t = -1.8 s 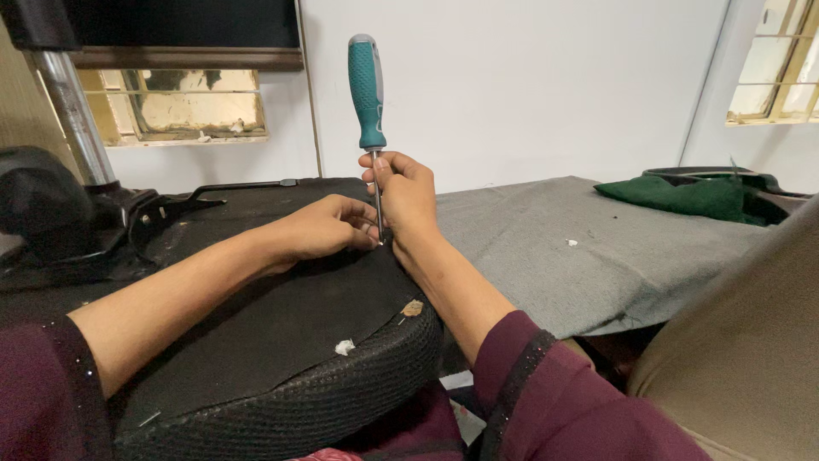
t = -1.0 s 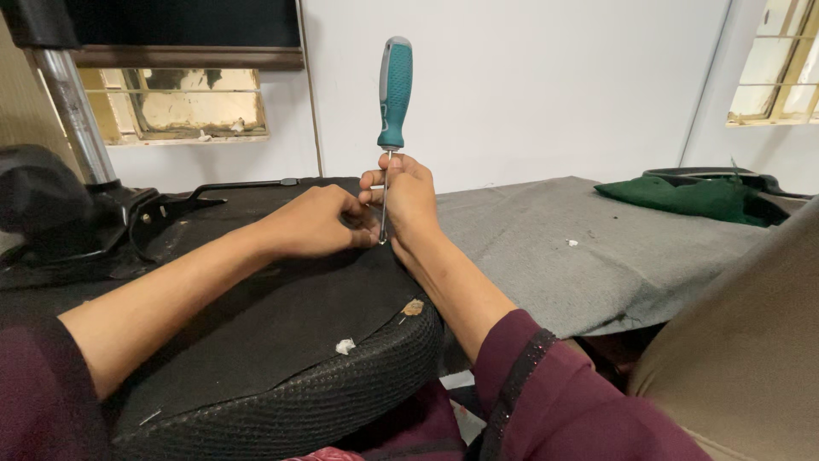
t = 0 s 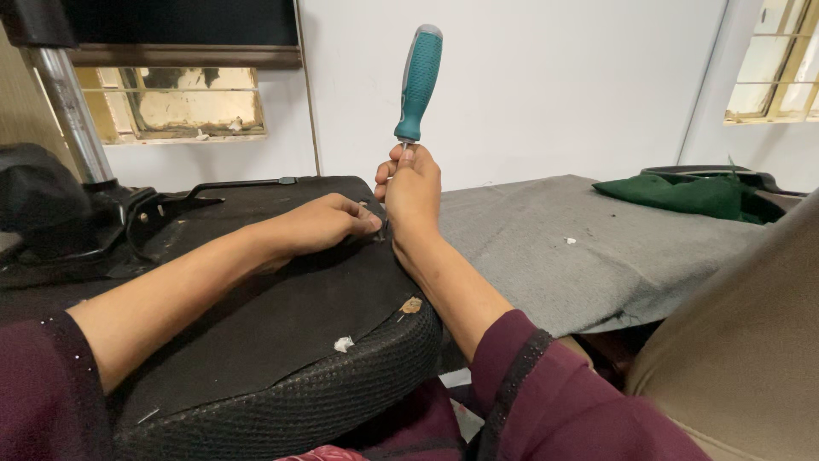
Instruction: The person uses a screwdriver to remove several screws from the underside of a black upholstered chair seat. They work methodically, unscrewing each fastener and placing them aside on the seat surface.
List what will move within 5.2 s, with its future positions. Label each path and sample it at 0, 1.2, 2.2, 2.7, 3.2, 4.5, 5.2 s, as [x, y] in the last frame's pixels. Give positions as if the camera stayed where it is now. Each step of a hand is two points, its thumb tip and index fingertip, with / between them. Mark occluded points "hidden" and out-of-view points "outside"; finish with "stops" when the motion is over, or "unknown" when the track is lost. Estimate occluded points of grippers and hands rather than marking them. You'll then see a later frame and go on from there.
teal-handled screwdriver: [409, 125] [389, 141] [395, 139] [386, 127] [371, 125] [376, 130] [352, 131]
left hand: [378, 224]/[367, 243] [370, 214]/[367, 228] [376, 230]/[379, 230] [368, 242]/[366, 239] [370, 240]/[367, 241] [366, 239]/[380, 242] [362, 238]/[377, 241]
right hand: [410, 148]/[390, 156] [398, 167]/[380, 179] [404, 163]/[385, 173] [395, 154]/[375, 165] [378, 152]/[361, 164] [360, 166]/[361, 157] [349, 165]/[353, 169]

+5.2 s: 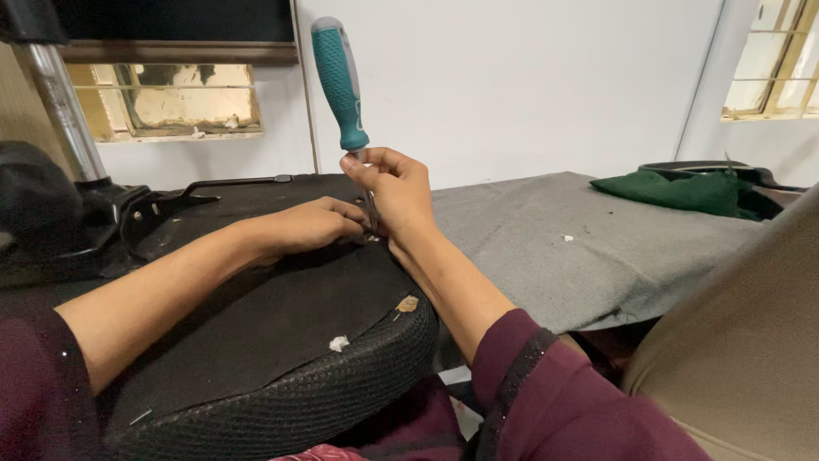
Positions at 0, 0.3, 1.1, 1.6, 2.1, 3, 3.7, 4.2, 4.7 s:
teal-handled screwdriver: [351, 127] [340, 129] [388, 119] [387, 125] [396, 124] [403, 124] [404, 126] [410, 126] [433, 134]
left hand: [361, 235]/[376, 238] [361, 236]/[376, 239] [374, 232]/[374, 244] [373, 237]/[380, 234] [372, 236]/[370, 234] [372, 235]/[364, 237] [368, 237]/[357, 236] [373, 236]/[374, 224] [350, 235]/[380, 233]
right hand: [347, 161]/[351, 165] [365, 155]/[357, 161] [405, 125]/[368, 143] [403, 128]/[372, 153] [413, 133]/[383, 152] [420, 129]/[388, 154] [421, 128]/[390, 155] [424, 130]/[399, 156] [446, 141]/[417, 167]

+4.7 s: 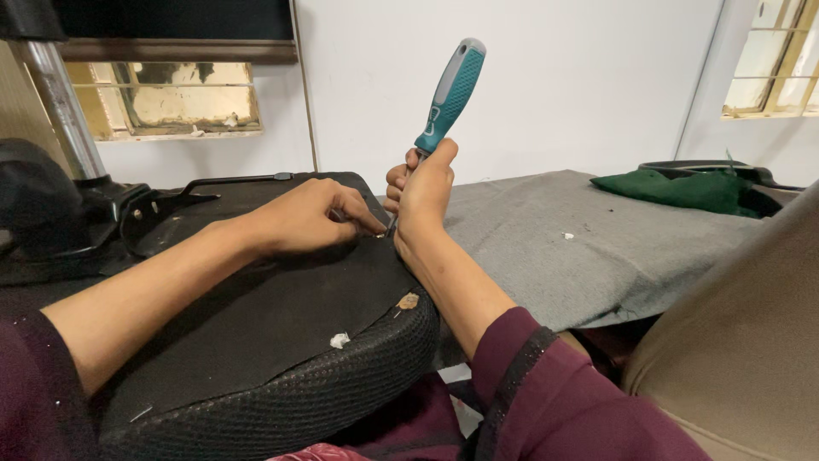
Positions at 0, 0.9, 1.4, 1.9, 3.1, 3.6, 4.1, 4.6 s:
teal-handled screwdriver: [433, 133] [373, 123] [366, 123] [360, 125] [375, 125] [397, 120] [395, 113] [376, 119]
left hand: [349, 233]/[380, 232] [343, 236]/[373, 232] [352, 235]/[368, 232] [362, 232]/[371, 237] [372, 236]/[356, 235] [375, 234]/[362, 235] [376, 227]/[355, 227] [378, 236]/[372, 232]
right hand: [446, 140]/[417, 166] [400, 122]/[369, 163] [388, 118]/[360, 159] [383, 127]/[359, 168] [356, 161]/[354, 155] [377, 142]/[373, 149] [378, 138]/[368, 134] [363, 154]/[367, 153]

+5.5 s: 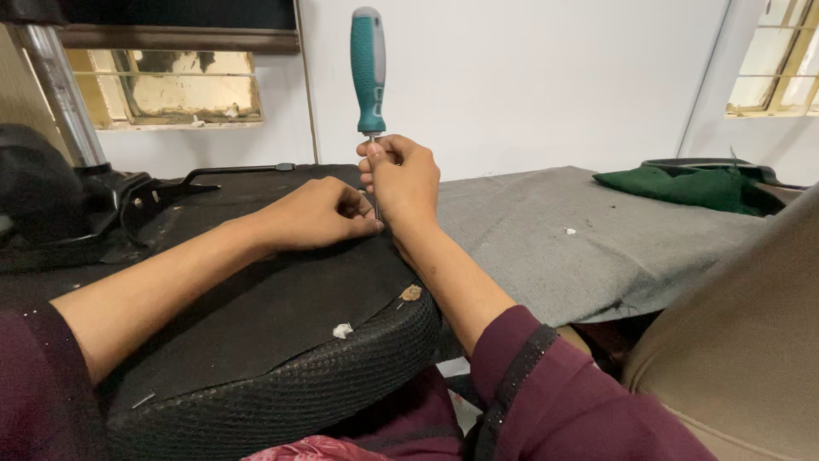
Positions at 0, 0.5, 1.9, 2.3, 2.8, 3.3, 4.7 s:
teal-handled screwdriver: [371, 115] [355, 116] [376, 117] [355, 116] [357, 116] [367, 116] [389, 114]
left hand: [376, 229]/[361, 233] [377, 227]/[362, 235] [378, 228]/[363, 233] [378, 228]/[361, 232] [377, 228]/[360, 234] [378, 228]/[360, 236] [377, 207]/[386, 203]
right hand: [373, 146]/[361, 153] [359, 148]/[353, 156] [371, 140]/[355, 144] [356, 149]/[359, 151] [356, 152]/[364, 154] [364, 156]/[374, 154] [385, 139]/[391, 124]

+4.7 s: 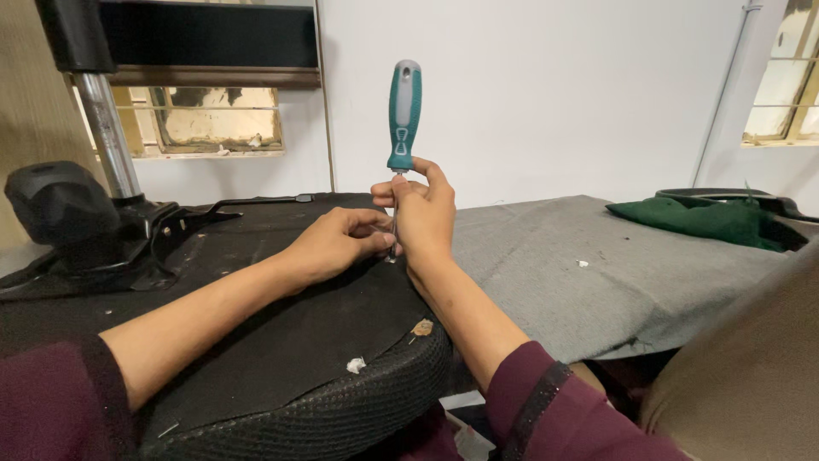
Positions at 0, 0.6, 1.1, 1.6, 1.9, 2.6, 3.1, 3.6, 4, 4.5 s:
teal-handled screwdriver: [401, 154] [415, 154] [408, 158] [450, 157] [450, 159] [459, 165] [415, 208] [421, 201] [451, 233] [424, 186]
small metal screw: [393, 255] [389, 258] [391, 257] [393, 255] [392, 252] [389, 245] [387, 221] hidden hidden hidden
left hand: [388, 240]/[396, 236] [393, 247]/[381, 241] [392, 251]/[384, 246] [388, 260]/[391, 252] [394, 257]/[395, 249] [380, 243]/[376, 239] [375, 221]/[373, 218] [370, 222]/[362, 234] [367, 244]/[361, 246] [396, 321]/[405, 268]
right hand: [397, 177]/[402, 162] [402, 155]/[401, 151] [380, 162]/[385, 162] [425, 147]/[428, 150] [427, 148]/[429, 157] [434, 158]/[440, 158] [400, 231]/[406, 233] [402, 215]/[413, 216] [431, 259]/[454, 243] [433, 153]/[413, 167]

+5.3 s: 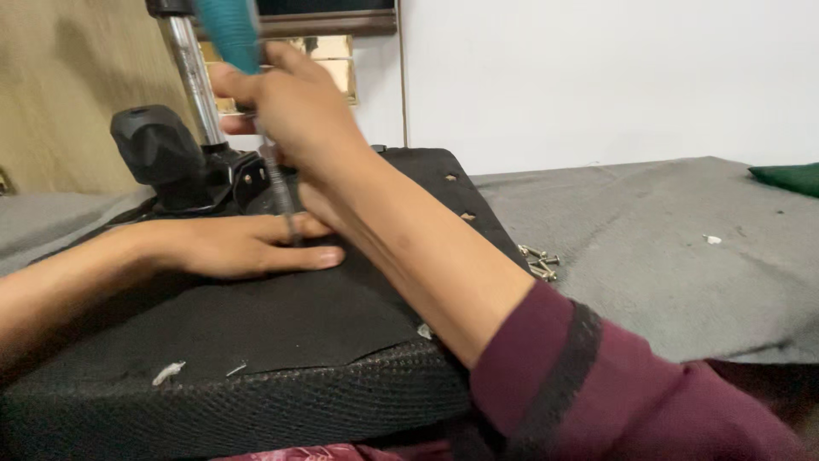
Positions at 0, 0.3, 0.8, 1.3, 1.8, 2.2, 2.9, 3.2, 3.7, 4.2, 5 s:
teal-handled screwdriver: [247, 67] [14, 67] outside outside outside outside outside outside outside outside outside
left hand: [331, 254]/[340, 232] [128, 265]/[151, 254] outside outside outside outside outside outside outside outside outside
right hand: [221, 80]/[238, 60] outside/[18, 28] outside outside outside outside outside outside outside outside outside

